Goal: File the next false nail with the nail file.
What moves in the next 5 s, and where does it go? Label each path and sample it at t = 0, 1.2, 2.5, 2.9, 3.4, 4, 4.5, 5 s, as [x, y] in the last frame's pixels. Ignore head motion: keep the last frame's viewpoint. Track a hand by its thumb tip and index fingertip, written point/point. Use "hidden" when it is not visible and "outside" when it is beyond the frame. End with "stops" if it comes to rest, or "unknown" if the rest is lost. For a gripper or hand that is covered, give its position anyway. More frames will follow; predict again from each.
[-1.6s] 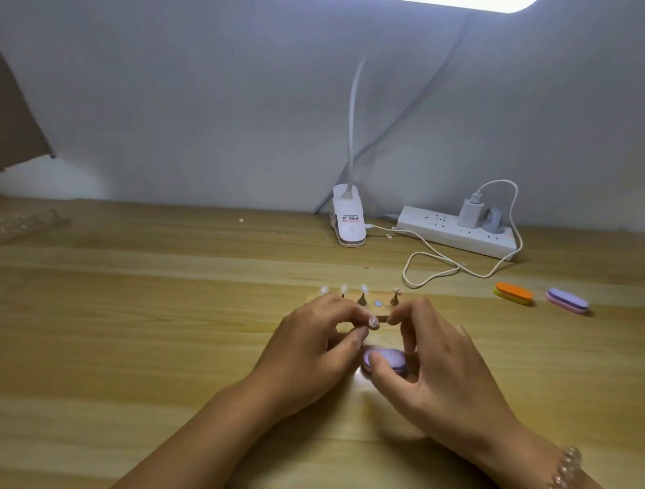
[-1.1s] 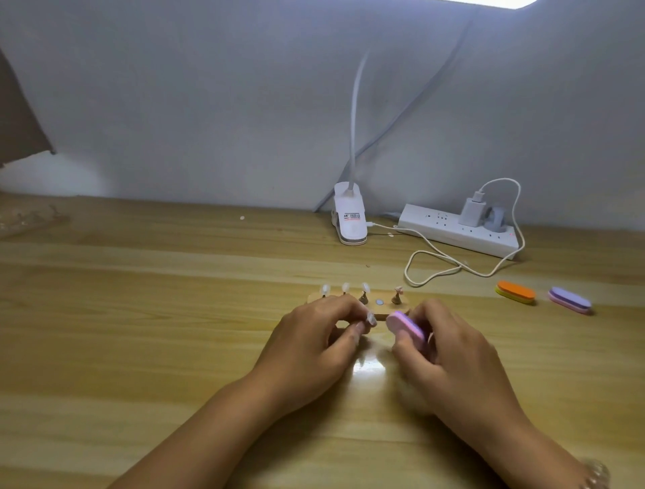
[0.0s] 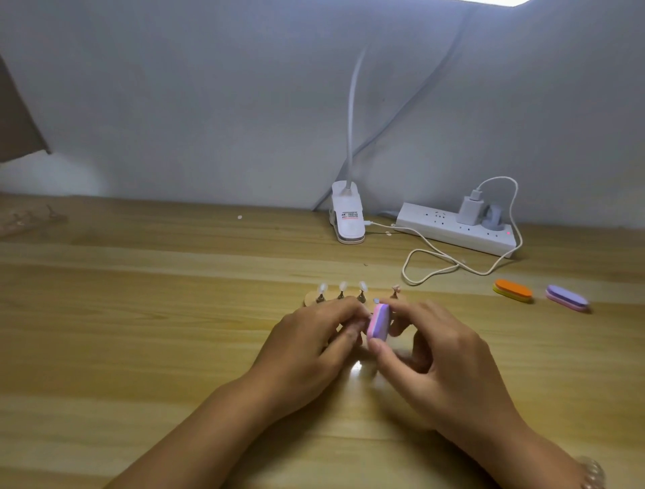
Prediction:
purple and pink nail file: [379, 322] [403, 314] [390, 318] [404, 306] [381, 319] [385, 317] [374, 333] [389, 319]
left hand: [363, 323]/[373, 329] [363, 322]/[371, 330] [364, 324]/[375, 335] [360, 320]/[372, 327] [363, 328]/[374, 331] [366, 328]/[375, 332] [366, 337]/[371, 337] [368, 334]/[374, 339]
right hand: [370, 348]/[373, 315] [391, 335]/[397, 305] [374, 335]/[391, 314] [386, 323]/[407, 305] [367, 335]/[385, 317] [372, 325]/[387, 325] [362, 347]/[380, 327] [372, 331]/[390, 319]

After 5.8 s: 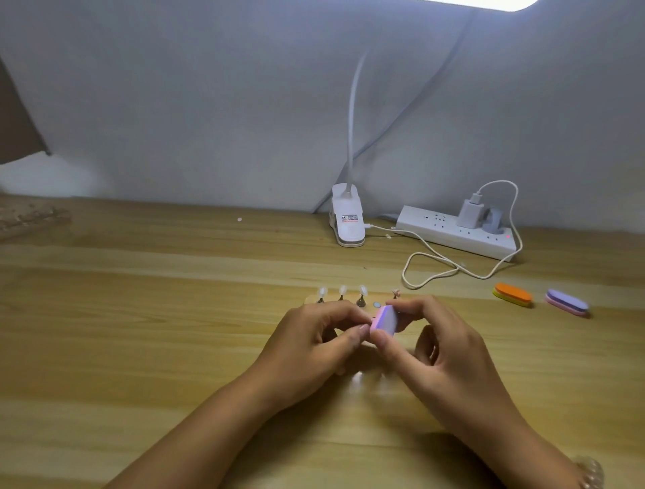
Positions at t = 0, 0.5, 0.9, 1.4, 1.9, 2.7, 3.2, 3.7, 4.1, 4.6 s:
purple and pink nail file: [384, 322] [373, 335] [389, 326] [392, 316] [384, 322] [391, 316] [376, 331] [377, 339] [376, 327] [368, 337]
clear false nail on metal holder: hidden hidden hidden [373, 322] [367, 324] [372, 323] [359, 327] hidden hidden hidden
left hand: [363, 329]/[379, 334] [362, 329]/[375, 332] [373, 344]/[372, 350] [366, 325]/[377, 335] [362, 323]/[370, 335] [366, 325]/[380, 336] [360, 330]/[376, 330] [368, 349]/[373, 348] [364, 326]/[378, 326] [363, 335]/[380, 330]
right hand: [367, 336]/[384, 316] [362, 352]/[376, 334] [370, 338]/[394, 329] [378, 328]/[390, 316] [365, 340]/[390, 317] [371, 336]/[394, 312] [366, 342]/[382, 329] [361, 353]/[384, 335] [363, 343]/[379, 320] [358, 351]/[370, 326]

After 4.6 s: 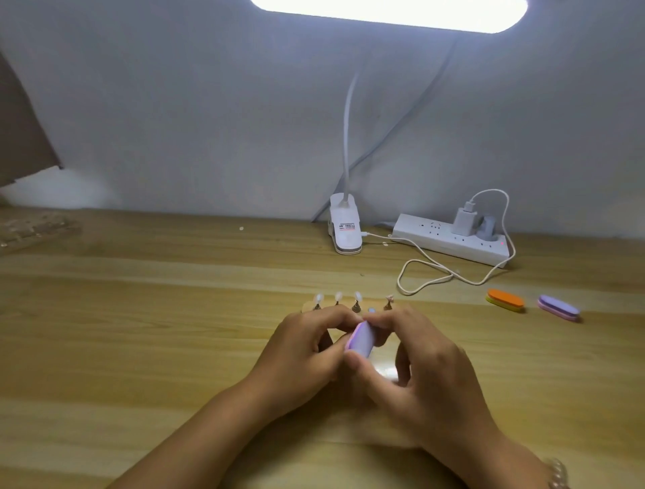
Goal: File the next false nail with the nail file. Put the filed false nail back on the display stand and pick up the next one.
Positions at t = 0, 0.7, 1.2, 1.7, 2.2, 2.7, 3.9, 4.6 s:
purple and pink nail file: [360, 341] [364, 337] [378, 329] [383, 322] [384, 316] [375, 323] [373, 330] [367, 366]
left hand: [356, 339]/[373, 335] [358, 343]/[377, 336] [360, 334]/[367, 337] [362, 331]/[368, 336] [363, 329]/[373, 336] [355, 321]/[367, 330] [361, 336]/[367, 333] [366, 336]/[369, 329]
right hand: [349, 354]/[362, 331] [349, 357]/[368, 333] [352, 346]/[381, 324] [367, 340]/[388, 320] [369, 326]/[379, 309] [360, 340]/[375, 319] [359, 343]/[373, 330] [364, 346]/[368, 328]

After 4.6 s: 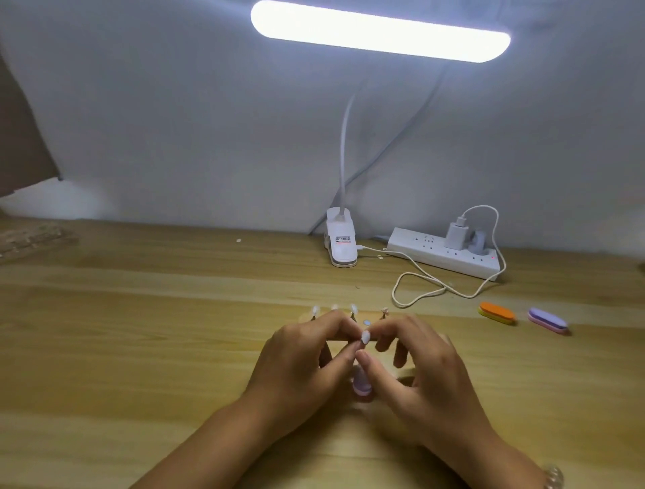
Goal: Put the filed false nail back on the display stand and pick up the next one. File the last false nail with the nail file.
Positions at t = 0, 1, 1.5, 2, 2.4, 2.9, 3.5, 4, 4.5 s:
purple and pink nail file: [362, 381] [362, 381] [362, 381] [362, 381] [358, 370] [391, 332] [370, 333] [372, 340] [381, 347]
clear false nail on metal holder: [365, 337] [388, 329] [368, 318] stops
pinkish false nail on metal holder: [384, 313] [384, 313] [402, 325] [371, 338] [348, 326] [359, 337] [359, 342] [357, 339] hidden
wooden nail display stand: [357, 325] [363, 339] [350, 331] stops
left hand: [361, 348]/[365, 341] [344, 347]/[339, 307] [329, 330]/[316, 301] [372, 353]/[371, 344] [353, 336]/[360, 339] [362, 345]/[366, 348] [363, 347]/[378, 347] [356, 340]/[368, 358] [369, 363]/[376, 362]
right hand: [359, 358]/[363, 340] [388, 338]/[390, 322] [398, 331]/[398, 328] [360, 349]/[375, 348] [357, 391]/[366, 377] [383, 355]/[401, 349] [371, 345]/[379, 342] [380, 359]/[366, 306] [376, 357]/[381, 355]

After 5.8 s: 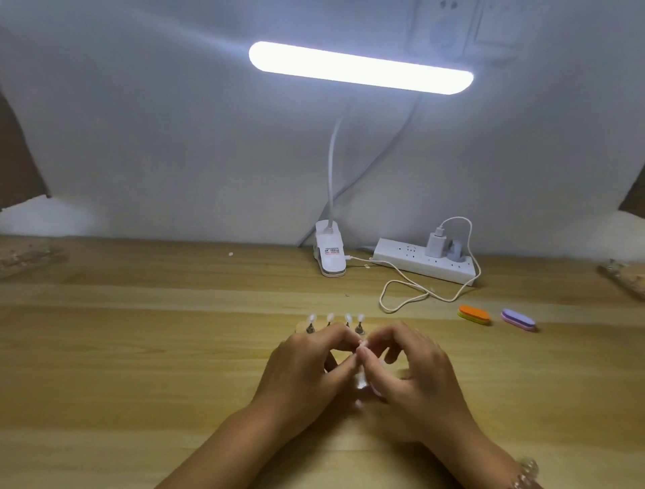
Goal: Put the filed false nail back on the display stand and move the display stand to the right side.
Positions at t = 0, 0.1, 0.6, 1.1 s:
pinkish false nail on metal holder: [363, 345] [383, 329] [379, 325] [377, 326]
left hand: [366, 357]/[367, 347] [359, 354]/[360, 329] [365, 366]/[359, 336] [406, 397]/[374, 364]
right hand: [359, 353]/[368, 353] [379, 337]/[385, 336] [376, 325]/[379, 320] [361, 343]/[364, 319]

